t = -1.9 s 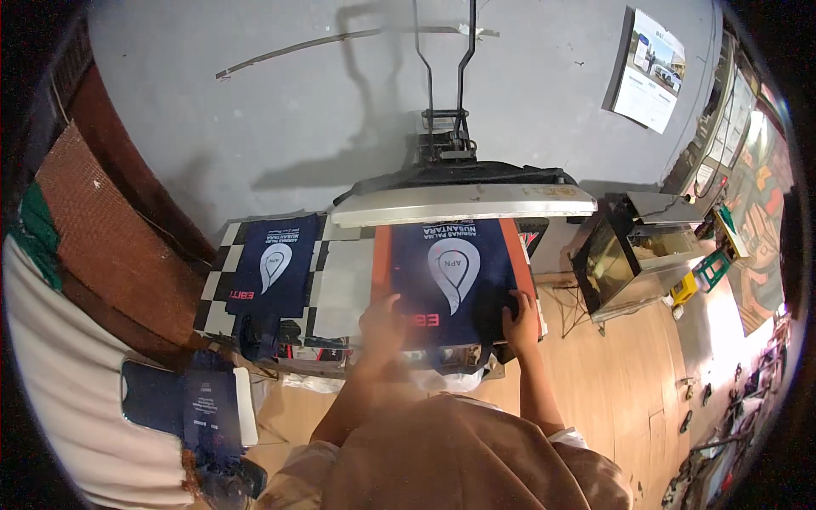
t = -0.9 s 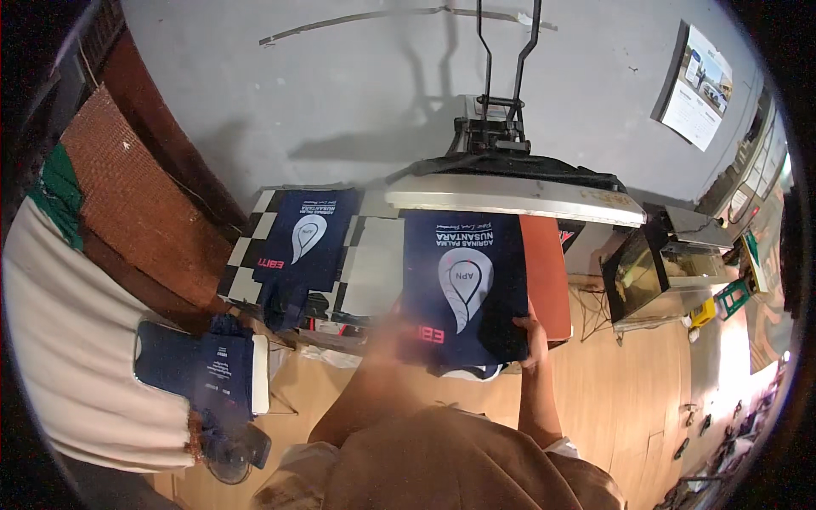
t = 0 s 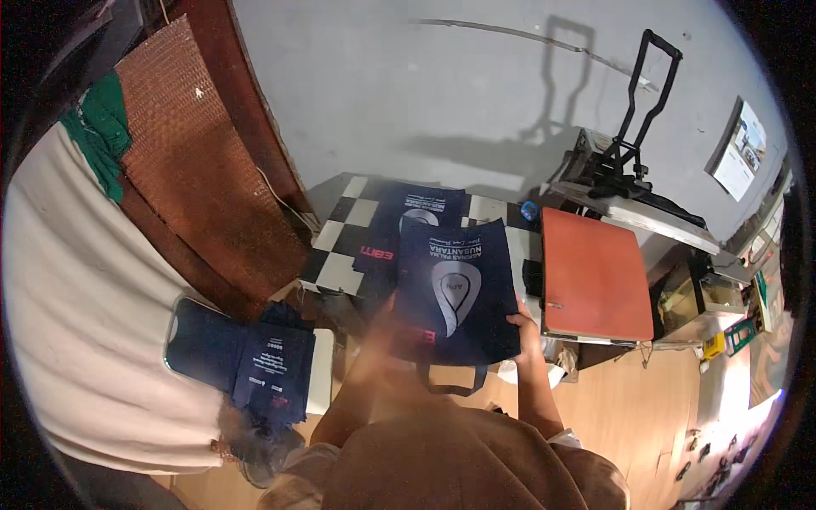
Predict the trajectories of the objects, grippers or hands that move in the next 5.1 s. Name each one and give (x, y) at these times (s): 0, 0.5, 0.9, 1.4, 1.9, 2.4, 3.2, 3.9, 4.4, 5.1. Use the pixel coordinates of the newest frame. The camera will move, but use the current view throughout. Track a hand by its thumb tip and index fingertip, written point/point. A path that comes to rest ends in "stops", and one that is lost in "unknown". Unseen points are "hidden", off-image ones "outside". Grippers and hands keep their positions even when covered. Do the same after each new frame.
navy printed tote bag: (455, 296) (413, 274) (406, 232) (411, 232) (408, 238) (411, 233) (415, 231) (414, 231) (418, 239) (413, 232)
left hand: (402, 328)/(399, 287) (366, 295)/(370, 263) (366, 248)/(373, 220) (370, 242)/(369, 232) (357, 264)/(353, 257) (367, 260)/(362, 254) (377, 249)/(373, 243) (383, 229)/(375, 226) (386, 204)/(383, 210) (408, 225)/(401, 209)
right hand: (508, 320)/(504, 288) (468, 304)/(466, 276) (450, 270)/(452, 245) (448, 270)/(457, 253) (451, 284)/(459, 265) (453, 284)/(462, 272) (457, 276)/(465, 261) (456, 242)/(468, 232) (464, 219)/(477, 215) (439, 226)/(447, 211)

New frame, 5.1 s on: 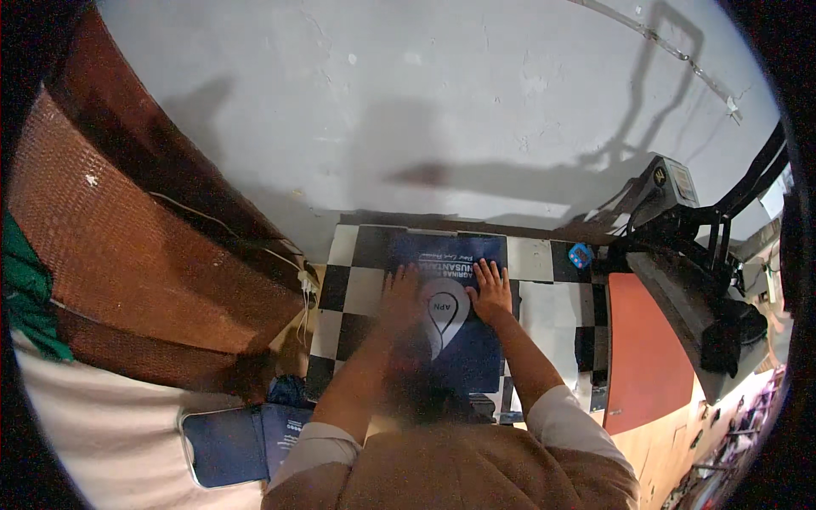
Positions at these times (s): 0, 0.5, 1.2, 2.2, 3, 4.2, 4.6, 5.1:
left hand: (429, 294)/(415, 269) (434, 279)/(421, 253) (442, 302)/(430, 269) (418, 349)/(399, 319) (396, 383)/(376, 350) (381, 437)/(371, 425) (355, 446)/(331, 435) (302, 447)/(288, 438)
right hand: (469, 287)/(477, 263) (467, 273)/(472, 249) (461, 303)/(468, 274) (469, 358)/(485, 330) (489, 378)/(508, 360) (352, 447)/(347, 454) (309, 459)/(302, 458) (300, 445)/(296, 439)

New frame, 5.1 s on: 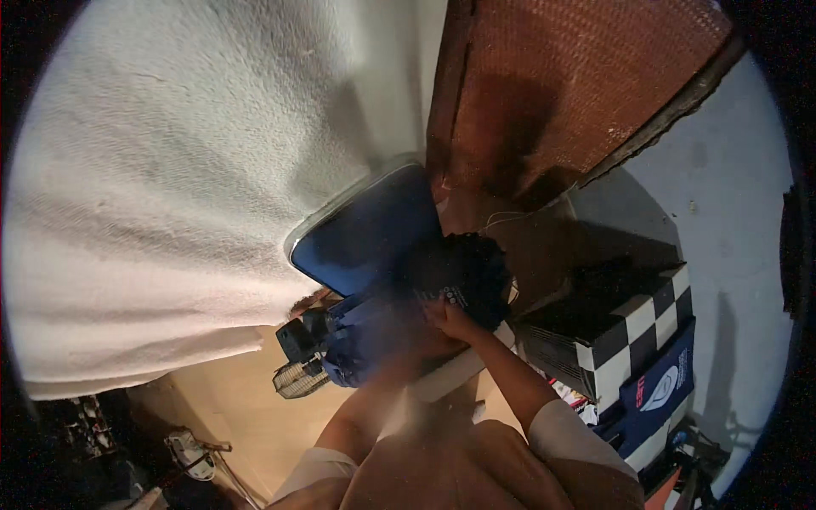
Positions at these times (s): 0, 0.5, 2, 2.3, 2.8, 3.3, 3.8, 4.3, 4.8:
navy printed tote bag: (411, 319) (419, 323) (500, 388) (560, 468) outside outside outside outside outside
left hand: (447, 331)/(443, 306) (408, 309)/(402, 285) (458, 372)/(462, 367) (538, 438)/(546, 432) (609, 499)/(620, 485) (598, 476)/(604, 464) (600, 472)/(583, 473) (598, 491)/(580, 488) (599, 476)/(610, 472)
right hand: (427, 316)/(426, 304) (459, 286)/(468, 274) (542, 385)/(542, 377) (607, 456)/(597, 458) (620, 500)/(617, 494) outside (648, 508)/(640, 508) (643, 501)/(638, 494) outside

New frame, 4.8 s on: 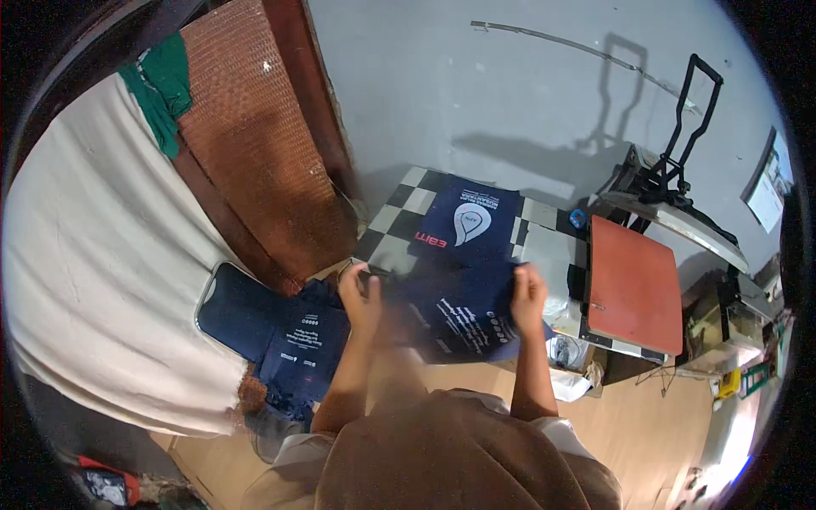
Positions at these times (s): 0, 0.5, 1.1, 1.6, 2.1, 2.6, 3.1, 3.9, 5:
navy printed tote bag: (453, 315) (468, 336) (425, 309) (447, 304) (473, 323) (457, 325) (432, 308) (438, 302) (450, 316)
left hand: (374, 279)/(367, 268) (436, 287)/(434, 283) (364, 264)/(366, 266) (379, 264)/(384, 265) (447, 300)/(439, 276) (426, 279)/(424, 276) (372, 269)/(370, 269) (350, 270)/(355, 266) (426, 300)/(424, 282)
right hand: (515, 270)/(512, 282) (457, 299)/(467, 296) (501, 289)/(510, 285) (529, 264)/(527, 267) (479, 293)/(485, 290) (481, 306)/(488, 298) (511, 300)/(512, 294) (540, 272)/(534, 275) (468, 286)/(468, 290)

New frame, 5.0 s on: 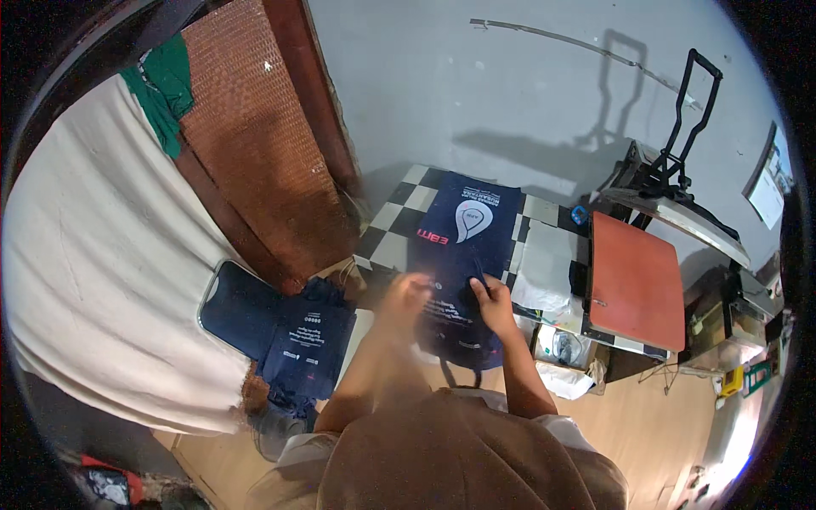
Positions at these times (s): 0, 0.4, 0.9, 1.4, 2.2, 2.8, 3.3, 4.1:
navy printed tote bag: (451, 312) (431, 289) (422, 291) (435, 313) (436, 334) (500, 361) (612, 361) (620, 343)
left hand: (427, 295)/(426, 278) (440, 309)/(421, 273) (377, 276)/(384, 272) (377, 277)/(379, 270) (381, 299)/(384, 295) (446, 320)/(440, 308) (569, 328)/(563, 324) (589, 294)/(586, 289)
right hand: (469, 282)/(469, 286) (452, 286)/(426, 285) (470, 288)/(471, 275) (501, 282)/(498, 280) (514, 322)/(504, 319) (572, 348)/(574, 347) (661, 355)/(663, 356) (665, 322)/(668, 323)

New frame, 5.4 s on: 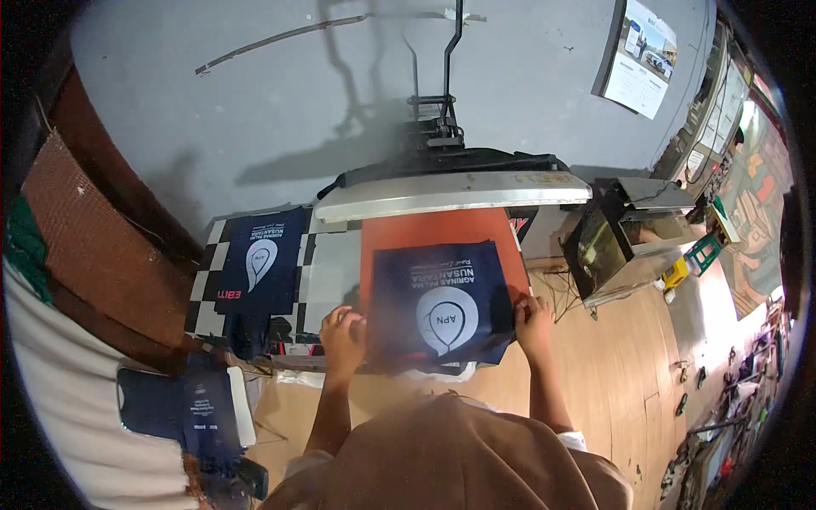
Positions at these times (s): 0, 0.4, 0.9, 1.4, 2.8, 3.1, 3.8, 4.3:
navy printed tote bag: (444, 319) (446, 319) (445, 307) (445, 272) (444, 260) stops
left hand: (365, 321)/(362, 318) (379, 335)/(374, 332) (382, 315)/(375, 313) (384, 276)/(380, 274) (383, 319)/(376, 318) (385, 326)/(377, 316) (386, 341)/(383, 332) (383, 337)/(381, 333)
right hand: (521, 309)/(524, 304) (514, 317)/(520, 310) (514, 301)/(516, 291) (506, 264)/(513, 261) (514, 303)/(517, 286) (517, 310)/(524, 297) (519, 325)/(518, 316) (519, 321)/(518, 316)

